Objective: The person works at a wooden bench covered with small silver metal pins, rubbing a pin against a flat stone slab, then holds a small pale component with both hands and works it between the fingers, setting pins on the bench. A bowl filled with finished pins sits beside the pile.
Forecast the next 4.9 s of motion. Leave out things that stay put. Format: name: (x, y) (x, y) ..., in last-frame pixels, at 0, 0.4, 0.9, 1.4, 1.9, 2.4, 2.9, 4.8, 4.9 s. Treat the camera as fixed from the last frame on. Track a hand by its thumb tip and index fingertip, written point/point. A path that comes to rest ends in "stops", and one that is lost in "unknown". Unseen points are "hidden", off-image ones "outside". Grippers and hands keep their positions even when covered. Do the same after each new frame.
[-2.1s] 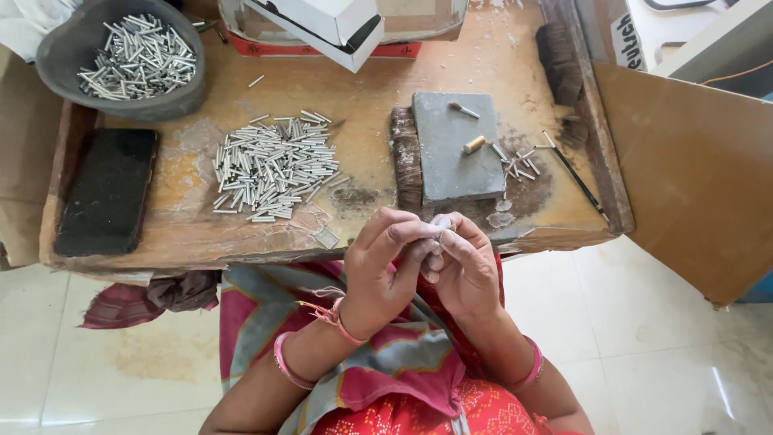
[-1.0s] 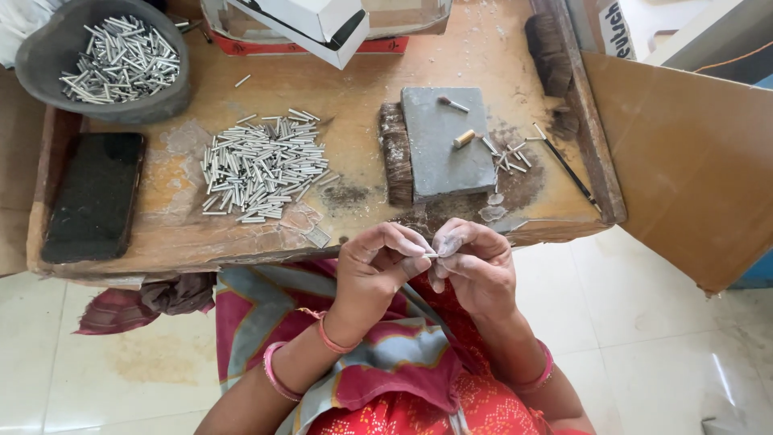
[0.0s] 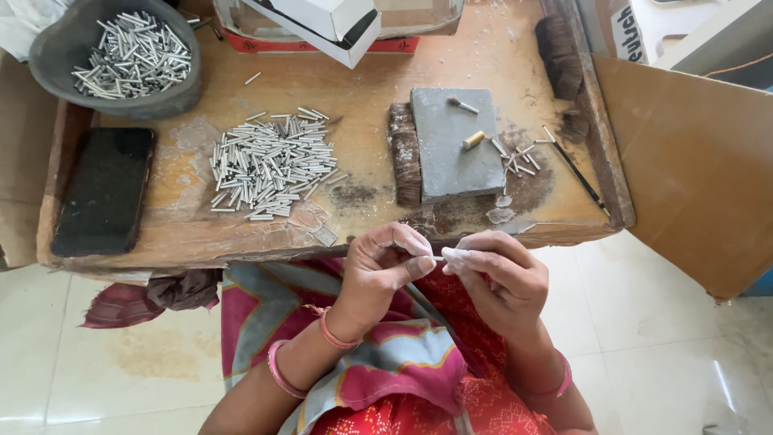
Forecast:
small silver metal pin: (437, 259) (444, 265) (450, 267) (440, 242) (430, 222) (421, 205) (413, 189) hidden hidden
left hand: (431, 262)/(421, 259) (435, 264)/(429, 265) (444, 273)/(434, 270) (437, 243)/(427, 250) (411, 222)/(405, 173) (391, 201)/(399, 178) (402, 201)/(402, 190) unknown
right hand: (456, 260)/(456, 252) (459, 266)/(464, 258) (459, 269)/(467, 260) (447, 244)/(451, 234) (479, 167)/(481, 161) (415, 196)/(414, 183) (435, 190)/(439, 183) (456, 216)/(457, 214) (454, 218)/(457, 214)

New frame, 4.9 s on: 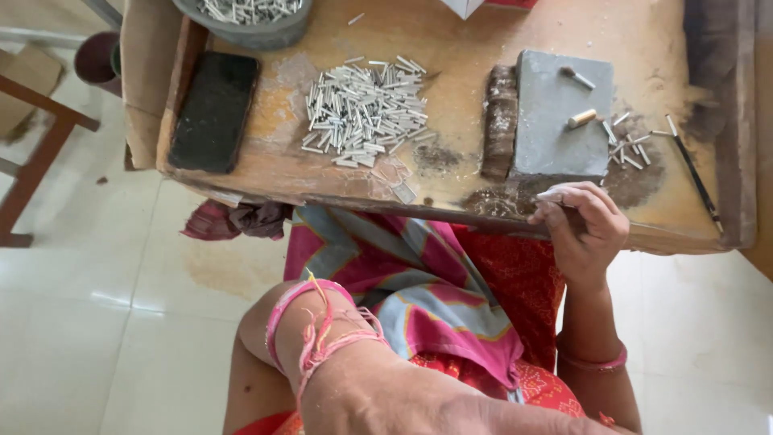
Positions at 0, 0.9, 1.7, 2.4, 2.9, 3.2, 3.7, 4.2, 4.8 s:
small silver metal pin: hidden hidden hidden (527, 235) (525, 227) (525, 227) (533, 241) (529, 234) (488, 213)
right hand: (549, 200)/(553, 197) (537, 209)/(543, 203) (536, 229)/(529, 219) (549, 242)/(550, 235) (539, 240)/(545, 234) (536, 237)/(544, 223) (545, 248)/(558, 230) (536, 235)/(547, 233) (504, 219)/(514, 210)

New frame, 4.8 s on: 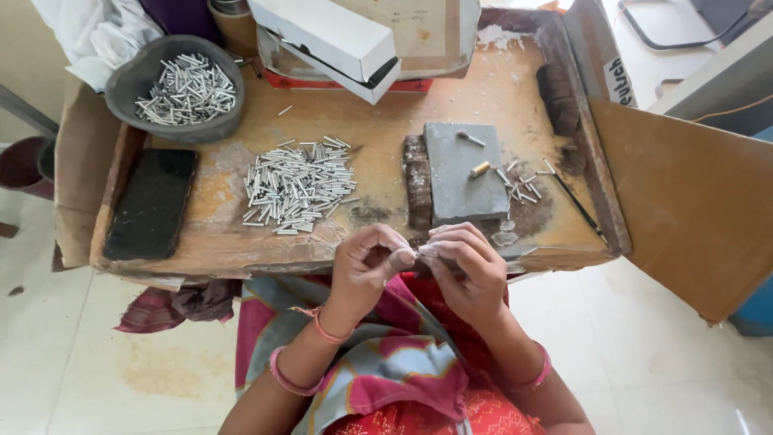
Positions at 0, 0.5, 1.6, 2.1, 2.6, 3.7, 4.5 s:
small silver metal pin: (415, 254) (440, 266) hidden hidden (423, 216) hidden hidden
left hand: (410, 257)/(403, 257) (437, 264)/(424, 265) (416, 236)/(409, 187) (404, 227)/(413, 208) (412, 223)/(414, 213) (413, 233)/(411, 233) (440, 251)/(444, 242)
right hand: (428, 257)/(433, 248) (446, 267)/(453, 262) (465, 215)/(466, 210) (424, 225)/(425, 213) (443, 220)/(444, 216) (450, 260)/(453, 252) (460, 248)/(456, 249)

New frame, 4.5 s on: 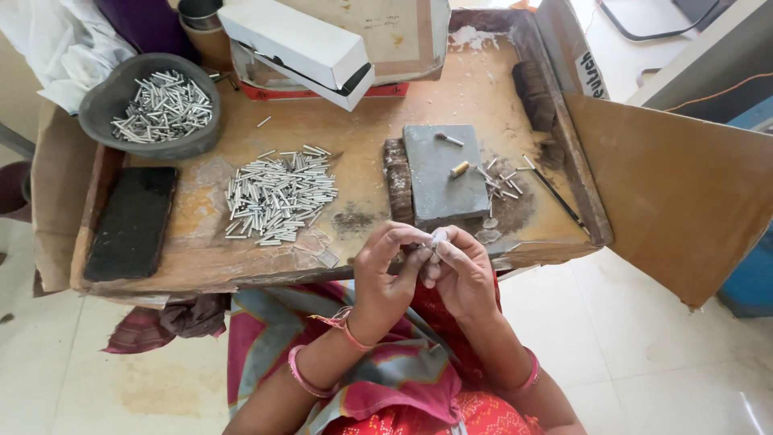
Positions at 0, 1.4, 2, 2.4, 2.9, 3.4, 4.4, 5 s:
small silver metal pin: (431, 243) (442, 264) (440, 259) (442, 260) (445, 263) (447, 268) (441, 260) (452, 269)
left hand: (420, 248)/(423, 240) (437, 270)/(427, 266) (436, 267)/(424, 261) (437, 266)/(427, 261) (441, 269)/(433, 266) (440, 272)/(432, 267) (439, 267)/(430, 263) (442, 264)/(438, 270)
right hand: (443, 244)/(439, 245) (458, 268)/(457, 260) (450, 267)/(454, 263) (465, 266)/(465, 260) (460, 269)/(459, 264) (468, 271)/(464, 264) (451, 265)/(451, 252) (462, 268)/(469, 262)

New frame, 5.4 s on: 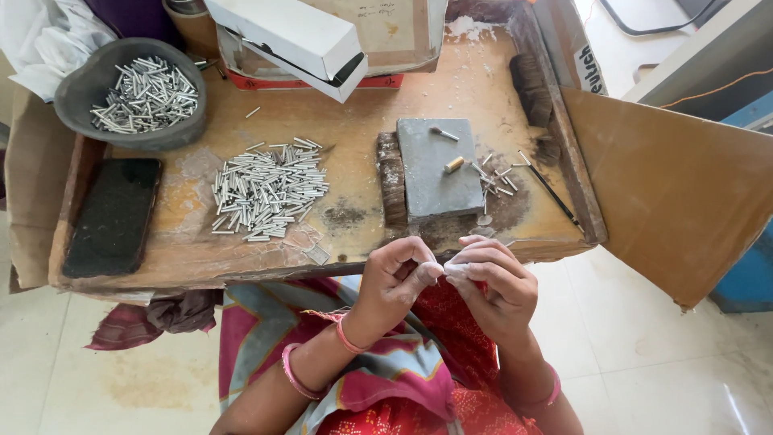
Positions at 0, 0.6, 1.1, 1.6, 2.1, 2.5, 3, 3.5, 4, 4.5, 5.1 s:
small silver metal pin: (443, 271) (436, 241) (423, 227) (410, 214) (399, 201) (419, 243) (409, 246) (384, 237) hidden hidden hidden
left hand: (440, 269)/(430, 274) (433, 244)/(424, 249) (393, 229)/(383, 182) (376, 205)/(383, 190) (385, 207)/(388, 197) (405, 248)/(412, 242) (394, 248)/(397, 242) (383, 243)/(378, 241) (341, 216)/(344, 211) (320, 202)/(318, 191) (399, 244)/(409, 234)
right hand: (447, 277)/(458, 271) (445, 241)/(450, 237) (450, 194)/(453, 187) (397, 203)/(397, 196) (409, 204)/(411, 193) (428, 247)/(425, 245) (417, 246)/(421, 243) (391, 252)/(395, 229) (415, 247)/(417, 240) (418, 245)/(417, 239) (428, 239)/(423, 236)

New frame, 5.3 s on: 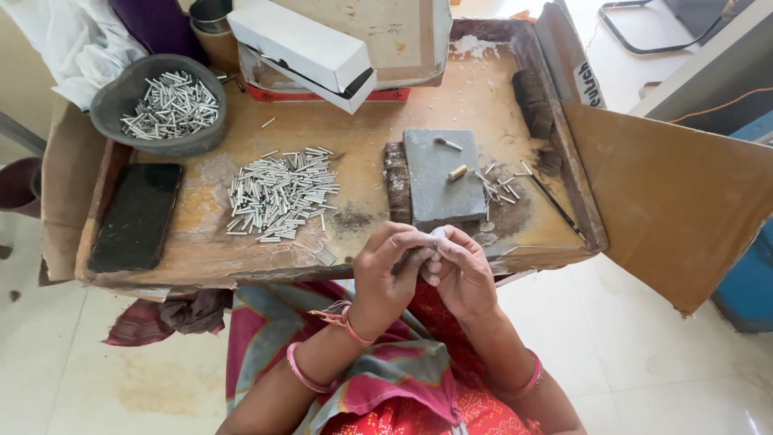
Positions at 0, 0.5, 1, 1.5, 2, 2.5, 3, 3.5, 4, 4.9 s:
small silver metal pin: (435, 242) (433, 249) (432, 256) (434, 261) (433, 258) (433, 258) (439, 263) (422, 260) (382, 242) (408, 254)
left hand: (424, 249)/(428, 238) (418, 265)/(427, 251) (428, 264)/(421, 259) (432, 267)/(421, 263) (428, 265)/(419, 261) (428, 266)/(419, 261) (433, 264)/(427, 264) (414, 265)/(412, 262) (376, 240)/(366, 239) (402, 249)/(396, 260)
right hand: (447, 241)/(443, 244) (443, 266)/(435, 249) (449, 263)/(450, 258) (452, 263)/(450, 256) (443, 265)/(444, 259) (439, 268)/(443, 239) (448, 267)/(452, 254) (431, 260)/(434, 254) (395, 241)/(394, 222) (415, 254)/(421, 246)

